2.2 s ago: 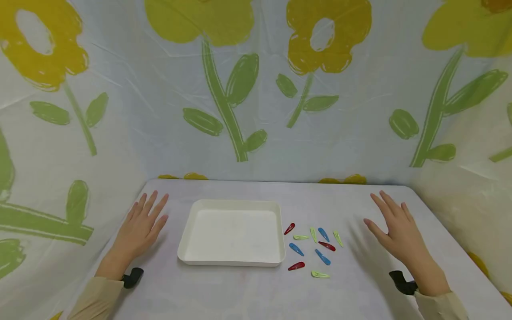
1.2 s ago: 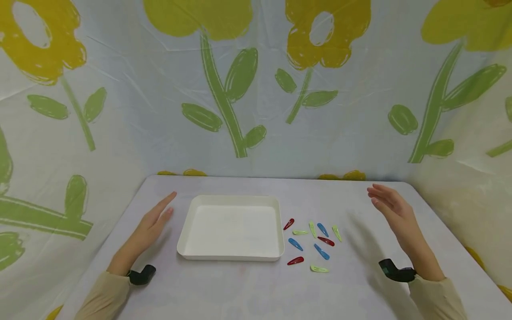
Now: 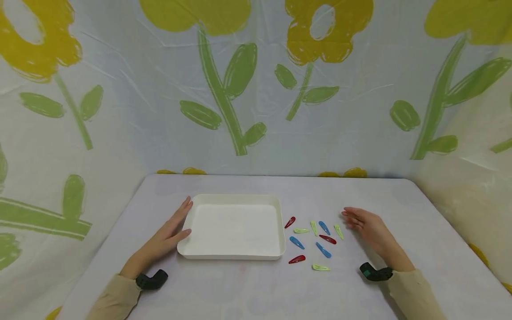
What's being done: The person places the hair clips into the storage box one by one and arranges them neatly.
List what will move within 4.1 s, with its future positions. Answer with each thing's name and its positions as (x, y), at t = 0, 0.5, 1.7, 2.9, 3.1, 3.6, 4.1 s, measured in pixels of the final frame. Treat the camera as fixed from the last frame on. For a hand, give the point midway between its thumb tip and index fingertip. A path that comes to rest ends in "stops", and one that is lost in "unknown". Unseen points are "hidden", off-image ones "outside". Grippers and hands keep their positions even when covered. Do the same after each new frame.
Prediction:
right hand: (352, 208) (343, 217) (338, 229) (336, 229) (336, 226) stops

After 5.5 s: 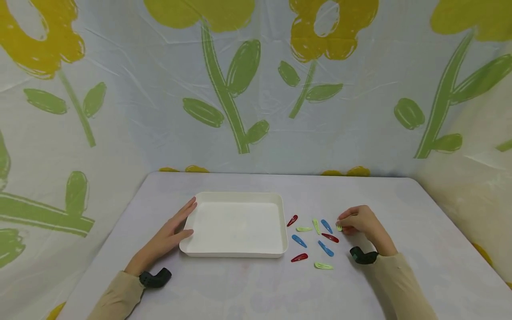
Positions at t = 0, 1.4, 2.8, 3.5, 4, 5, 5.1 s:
light green hair clip: (339, 228) (329, 210) (296, 185) (268, 177) (255, 173) (219, 179) (216, 182)
right hand: (340, 224) (331, 204) (297, 179) (270, 171) (257, 167) (220, 175) (217, 178)

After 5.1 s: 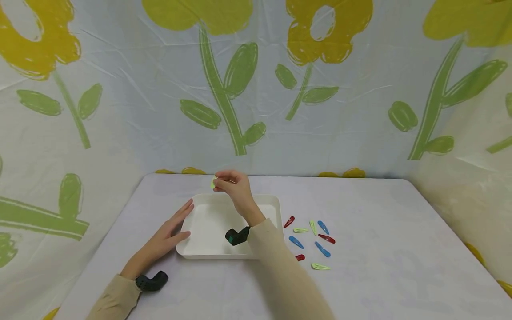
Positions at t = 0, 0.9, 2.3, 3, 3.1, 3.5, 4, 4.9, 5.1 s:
light green hair clip: (214, 183) (207, 210) (209, 216) stops
right hand: (215, 179) (206, 206) (210, 215) (210, 217) (211, 217) (211, 216) (212, 209) (234, 201) (244, 201)

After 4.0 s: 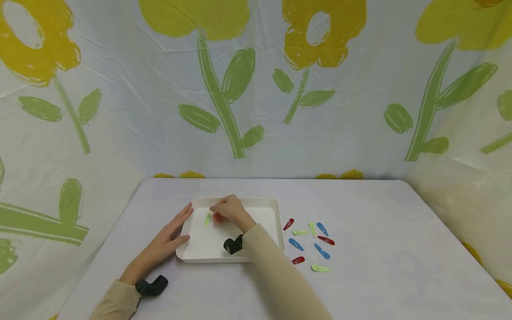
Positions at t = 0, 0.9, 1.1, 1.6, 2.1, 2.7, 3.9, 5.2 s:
right hand: (211, 212) (234, 203) (243, 203) (271, 204) (300, 202) (316, 205) (324, 228) (322, 226)

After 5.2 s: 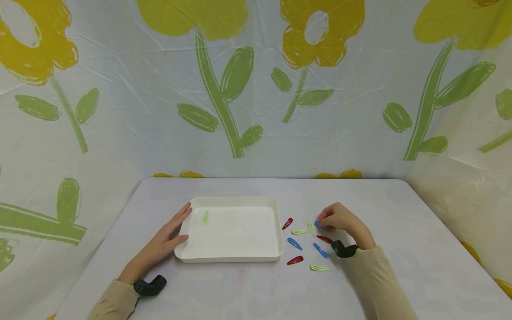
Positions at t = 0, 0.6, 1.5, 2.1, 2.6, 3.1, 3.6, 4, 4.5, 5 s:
blue hair clip: (319, 224) (320, 219) (321, 216) (314, 210) (308, 204) (299, 199) (289, 193) (278, 190) (263, 185) (245, 181)
right hand: (321, 225) (320, 218) (319, 214) (314, 205) (308, 199) (299, 194) (290, 189) (279, 185) (262, 179) (244, 175)

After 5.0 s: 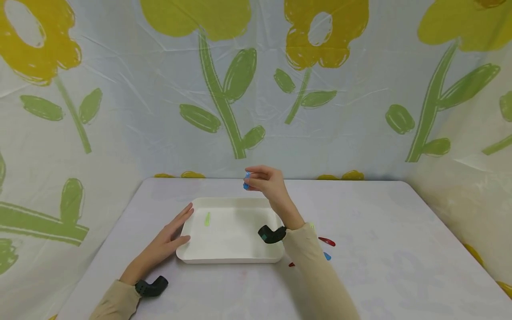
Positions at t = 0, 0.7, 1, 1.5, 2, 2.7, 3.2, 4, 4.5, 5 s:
blue hair clip: (247, 182) (226, 188) (222, 196) (215, 202) (217, 209) (217, 217) (218, 221) stops
right hand: (246, 176) (226, 182) (221, 191) (216, 198) (216, 205) (216, 213) (218, 218) stops

